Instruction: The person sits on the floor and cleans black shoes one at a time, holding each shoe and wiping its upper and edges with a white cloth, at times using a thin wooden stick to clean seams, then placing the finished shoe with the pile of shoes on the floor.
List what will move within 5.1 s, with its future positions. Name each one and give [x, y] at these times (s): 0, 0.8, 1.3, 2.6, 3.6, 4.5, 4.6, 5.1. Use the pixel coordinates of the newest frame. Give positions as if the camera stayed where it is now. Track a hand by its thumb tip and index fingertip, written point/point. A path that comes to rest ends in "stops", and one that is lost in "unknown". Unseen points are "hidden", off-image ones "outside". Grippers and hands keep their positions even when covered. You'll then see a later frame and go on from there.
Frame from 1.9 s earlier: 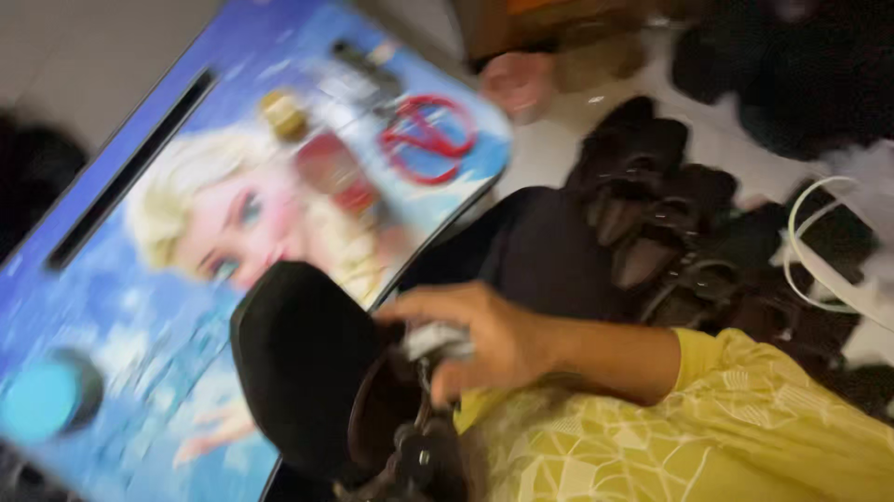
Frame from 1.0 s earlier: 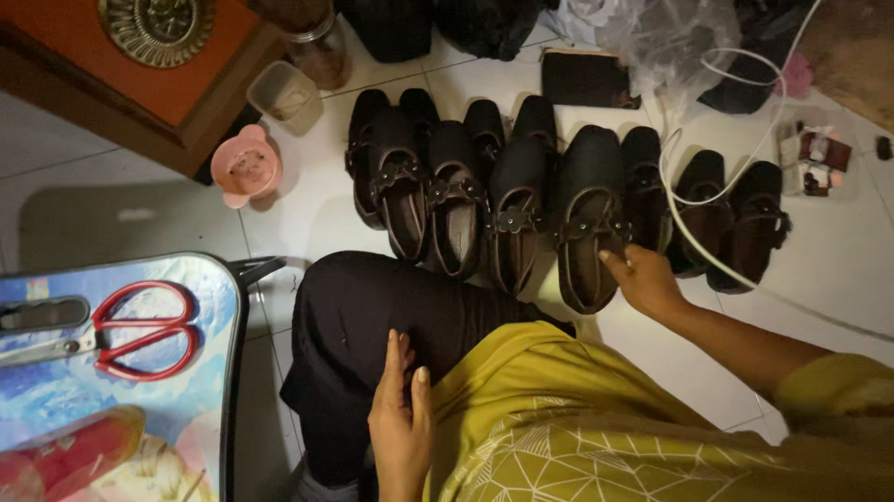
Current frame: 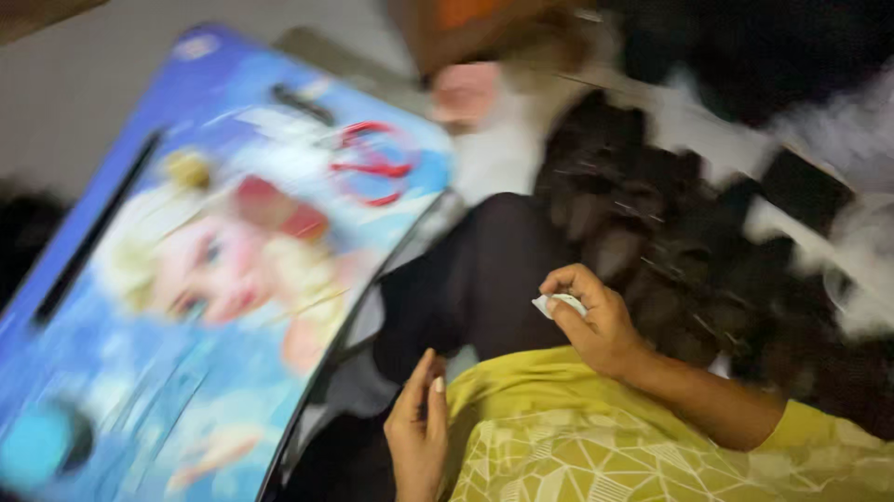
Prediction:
black shoe with flower strap: hidden outside outside [179, 354] [167, 383] [195, 361] [183, 364] [225, 410]
black shoe with flower strap: hidden outside outside [112, 430] [142, 449] stops
small white cloth: [559, 304] hidden hidden [467, 269] hidden [371, 47] [331, 21] [319, 75]
plastic bottle with red label and yellow cap: [258, 206] [258, 206] [258, 206] [258, 206] [250, 162] [343, 148] [309, 111] [276, 147]
left hand: [433, 384]/[425, 357] outside outside [275, 466]/[229, 457] [276, 409]/[224, 397] [274, 379]/[254, 377] [274, 393]/[255, 382] [336, 411]/[311, 398]
right hand: [556, 311]/[550, 300] [397, 343]/[404, 341] [389, 363]/[395, 362] [458, 283]/[436, 259] [208, 129]/[185, 87] [348, 66]/[355, 43] [311, 66]/[315, 17] [269, 119]/[243, 96]

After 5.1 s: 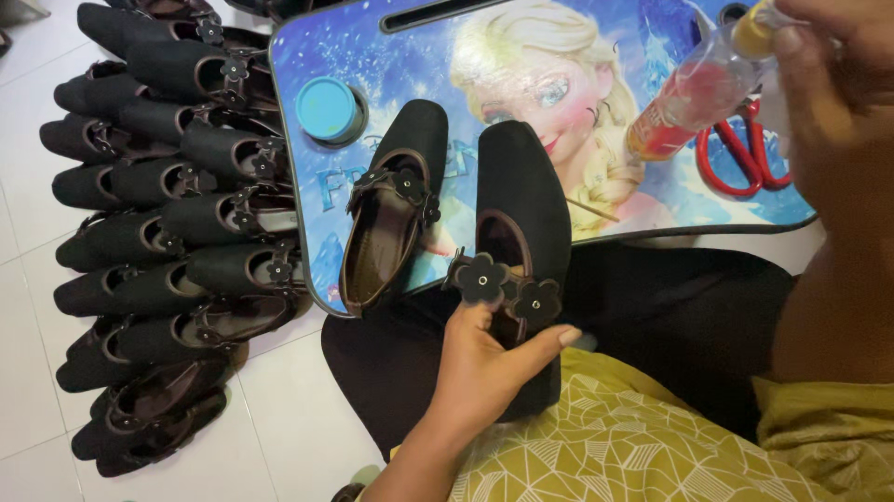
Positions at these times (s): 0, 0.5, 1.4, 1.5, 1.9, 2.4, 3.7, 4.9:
black shoe with flower strap: [520, 258] [514, 258] [525, 280] [527, 282] [568, 300] [563, 327] [518, 280] [519, 236]
small white cloth: [882, 85] [800, 109] [602, 245] [596, 248] [617, 192] [589, 198] [588, 326] [557, 345]
left hand: [569, 335]/[546, 302] [551, 321]/[532, 286] [531, 326]/[553, 294] [534, 329]/[557, 295] [568, 369]/[581, 338] [502, 333]/[529, 307] [491, 314]/[512, 309] [485, 274]/[484, 232]
right hand: [792, 80]/[797, 41] [821, 101]/[808, 64] [614, 230]/[605, 222] [606, 235]/[598, 230] [630, 191]/[628, 183] [609, 191]/[606, 185] [590, 339]/[591, 325] [593, 387]/[560, 369]

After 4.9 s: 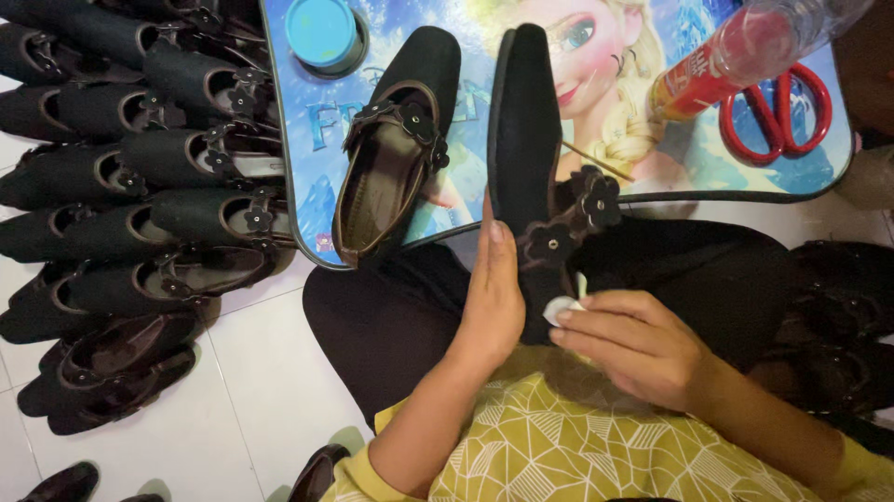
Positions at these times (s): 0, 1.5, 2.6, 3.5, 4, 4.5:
black shoe with flower strap: [534, 188] [579, 201] [537, 194] [577, 301] [653, 314] [764, 425]
small white cloth: [564, 307] [624, 333] [567, 319] [717, 201] [707, 411] [769, 497]
left hand: [496, 226]/[493, 184] [515, 182]/[603, 178] [484, 196]/[574, 186] [524, 294]/[556, 278] [624, 289]/[637, 269] [740, 400]/[747, 388]
right hand: [598, 352]/[567, 331] [603, 345]/[593, 343] [594, 334]/[578, 328] [742, 222]/[739, 194] [718, 422]/[708, 409] outside/[773, 483]

